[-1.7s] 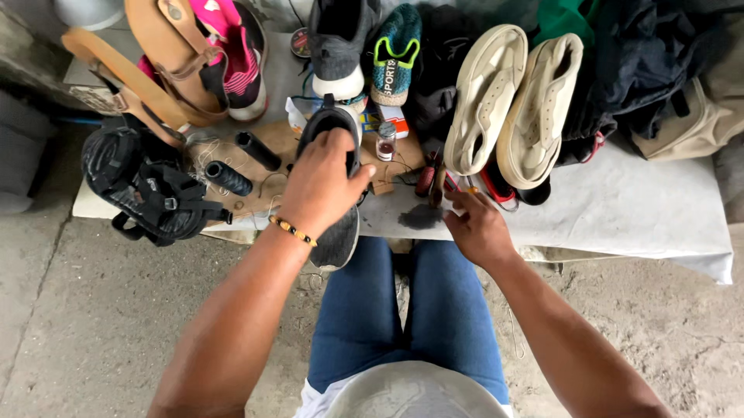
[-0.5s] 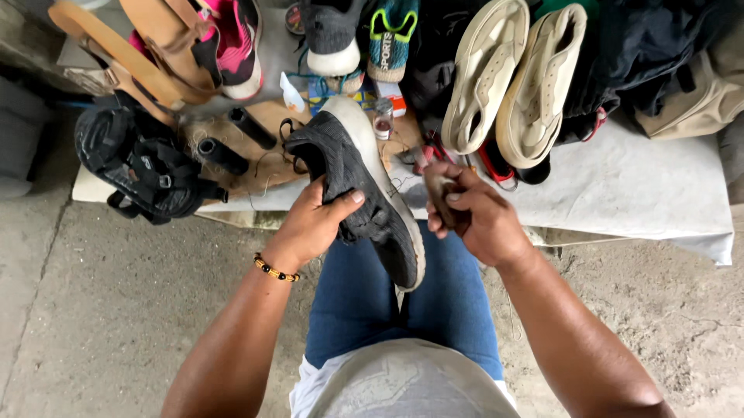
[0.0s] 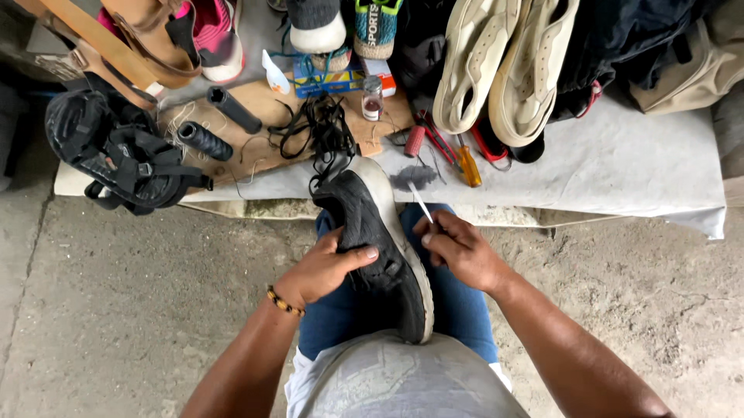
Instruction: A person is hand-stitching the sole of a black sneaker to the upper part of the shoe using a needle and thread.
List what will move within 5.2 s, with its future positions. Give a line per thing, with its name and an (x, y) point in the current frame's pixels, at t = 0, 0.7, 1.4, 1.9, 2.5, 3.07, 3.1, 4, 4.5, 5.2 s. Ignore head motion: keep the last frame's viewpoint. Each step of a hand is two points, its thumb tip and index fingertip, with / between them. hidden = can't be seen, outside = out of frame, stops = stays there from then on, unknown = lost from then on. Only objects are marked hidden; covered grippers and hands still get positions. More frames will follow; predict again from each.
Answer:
black sneaker with white sole: (378, 244) (377, 233) stops
wooden-handled stitching awl: (436, 229) (437, 233) (493, 223) (461, 248) (458, 245) (464, 247) (464, 248) (437, 245) (442, 244) (432, 246)
left hand: (375, 244)/(371, 221) (383, 244)/(378, 238) (386, 258)/(388, 240) (385, 251)/(386, 229) (385, 252)/(386, 239) (384, 251)/(385, 237) (384, 251)/(385, 237) (347, 216)/(352, 239) (313, 197)/(307, 216) (345, 221)/(327, 224)
right hand: (425, 234)/(415, 229) (424, 245)/(414, 240) (475, 223)/(470, 211) (454, 251)/(445, 240) (443, 243)/(433, 241) (453, 247)/(446, 243) (452, 247)/(445, 243) (424, 247)/(417, 240) (421, 255)/(420, 233) (401, 268)/(425, 262)

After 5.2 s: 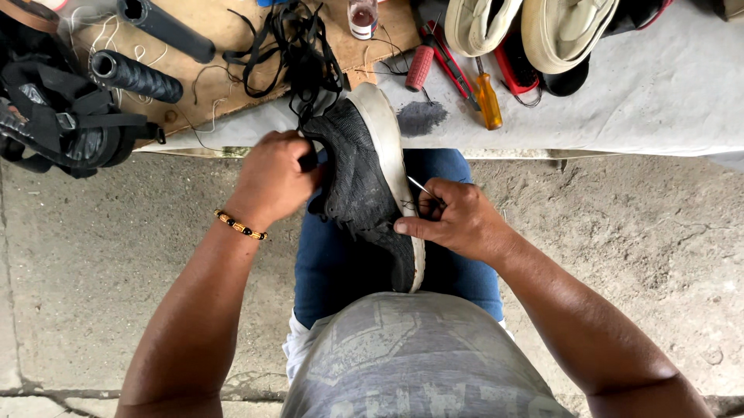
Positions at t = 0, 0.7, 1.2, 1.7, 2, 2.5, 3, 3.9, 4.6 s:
black sneaker with white sole: (372, 183) (372, 184) (375, 184) (386, 192) stops
wooden-handled stitching awl: (436, 201) (434, 199) (437, 201) (457, 220) (458, 222) (504, 226) (479, 237) (475, 234) (467, 225)
left hand: (331, 171)/(311, 175) (298, 152)/(263, 167) (328, 138)/(335, 150) (399, 250)/(405, 198) (399, 233)/(400, 201) (391, 223)/(394, 200) (390, 226)/(396, 203) (386, 225)/(396, 195) (388, 228)/(394, 202)
right hand: (399, 227)/(427, 219) (404, 223)/(429, 220) (404, 221)/(429, 220) (430, 222)/(436, 224) (432, 226)/(436, 226) (500, 228)/(486, 199) (475, 246)/(454, 221) (480, 241)/(452, 219) (472, 231)/(443, 216)

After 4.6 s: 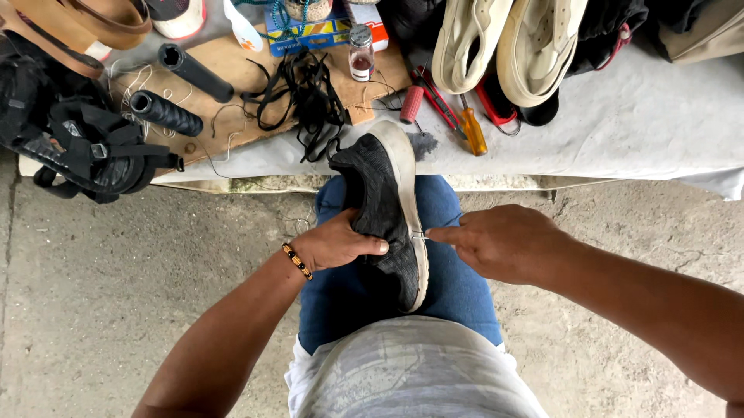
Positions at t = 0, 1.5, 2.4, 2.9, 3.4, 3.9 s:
left hand: (386, 246)/(391, 223) (383, 242)/(387, 226) (380, 239)/(384, 223) (387, 239)/(387, 207) (348, 190)/(356, 185) (339, 205)/(340, 203)
right hand: (463, 242)/(436, 232) (456, 250)/(426, 238) (441, 248)/(416, 237) (446, 241)/(432, 233) (434, 235)/(424, 220) (432, 236)/(429, 226)

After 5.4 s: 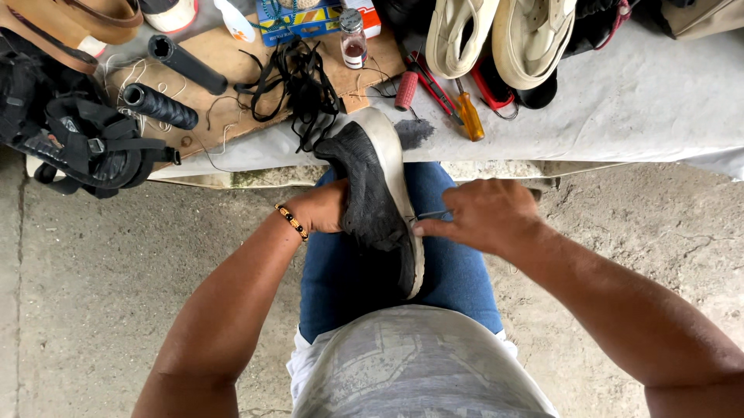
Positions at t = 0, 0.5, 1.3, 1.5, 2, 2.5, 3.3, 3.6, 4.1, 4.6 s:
wooden-handled stitching awl: (477, 206) (480, 233) (444, 227) (455, 218) (464, 216) (530, 222) (479, 238) (444, 219) (436, 220) (443, 220)
left hand: (356, 187)/(358, 186) (357, 196)/(355, 196) (316, 174)/(294, 184) (320, 177)/(312, 167) (360, 207)/(365, 196) (346, 212)/(328, 212) (339, 208)/(344, 202) (350, 210)/(337, 215) (335, 191)/(305, 201) (328, 183)/(307, 192)
right hand: (410, 227)/(457, 222) (471, 195)/(463, 223) (420, 234)/(429, 229) (443, 211)/(431, 209) (455, 215)/(440, 214) (542, 190)/(513, 181) (487, 203)/(480, 223) (414, 236)/(422, 219) (408, 240)/(430, 235) (413, 237)/(429, 232)

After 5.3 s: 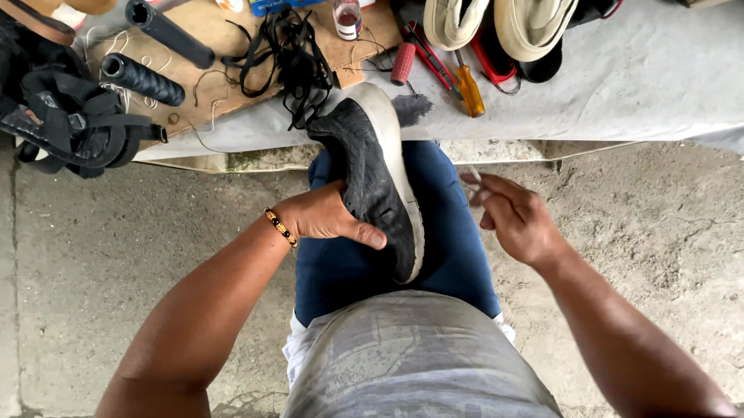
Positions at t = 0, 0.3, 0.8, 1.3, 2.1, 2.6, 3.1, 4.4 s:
wooden-handled stitching awl: (489, 200) (470, 216) (462, 217) (463, 220) (458, 211) (451, 211) (445, 214) (453, 205)
left hand: (386, 250)/(400, 204) (384, 230)/(392, 194) (388, 236)/(396, 194) (388, 239)/(397, 190) (389, 241)/(402, 196) (395, 240)/(405, 204) (397, 236)/(403, 208) (340, 178)/(340, 174)
right hand: (490, 184)/(470, 174) (462, 224)/(446, 202) (467, 222)/(441, 204) (470, 227)/(443, 209) (461, 215)/(442, 211) (454, 217)/(430, 210) (440, 215)/(420, 211) (439, 205)/(434, 198)

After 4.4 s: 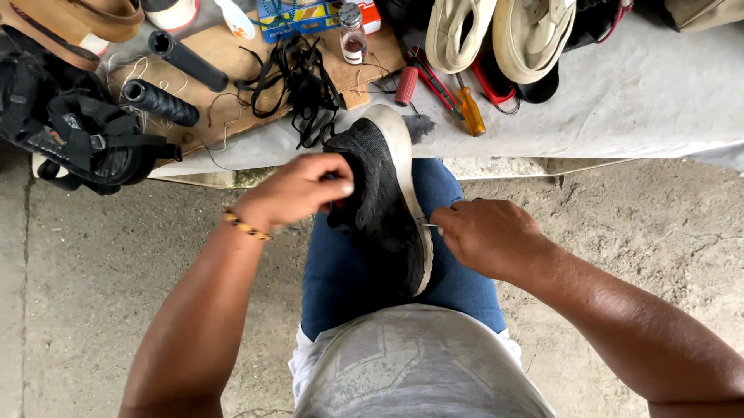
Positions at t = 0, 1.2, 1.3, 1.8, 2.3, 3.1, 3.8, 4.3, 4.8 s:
wooden-handled stitching awl: (457, 225) (474, 217) (474, 217) (452, 242) (448, 230) (477, 209) (505, 239) (458, 224) (482, 247)
left hand: (346, 199)/(347, 195) (377, 206)/(377, 202) (381, 204)/(380, 199) (381, 205)/(377, 200) (384, 202)/(372, 212) (315, 173)/(302, 178) (359, 204)/(356, 208) (341, 202)/(337, 201) (350, 210)/(361, 201)
right hand: (443, 226)/(438, 218) (428, 231)/(449, 230) (425, 231)/(458, 233) (423, 247)/(438, 241) (417, 252)/(437, 240) (455, 212)/(445, 211) (494, 217)/(465, 218) (446, 224)/(433, 195) (490, 204)/(474, 224)

